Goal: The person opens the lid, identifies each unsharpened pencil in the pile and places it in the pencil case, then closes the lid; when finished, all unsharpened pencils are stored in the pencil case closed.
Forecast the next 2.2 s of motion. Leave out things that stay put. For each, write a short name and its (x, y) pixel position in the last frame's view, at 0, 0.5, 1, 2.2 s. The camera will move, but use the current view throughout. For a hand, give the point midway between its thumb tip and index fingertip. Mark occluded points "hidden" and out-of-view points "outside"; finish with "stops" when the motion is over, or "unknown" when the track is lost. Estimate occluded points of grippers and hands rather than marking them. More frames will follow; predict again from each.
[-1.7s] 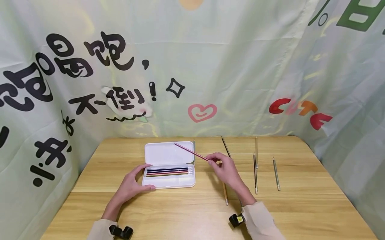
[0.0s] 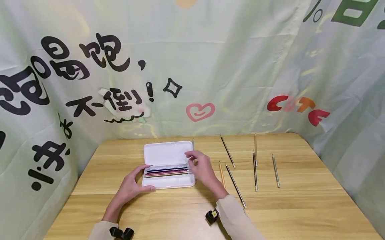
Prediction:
right hand: (190, 159) (196, 153) (196, 154) (191, 172)

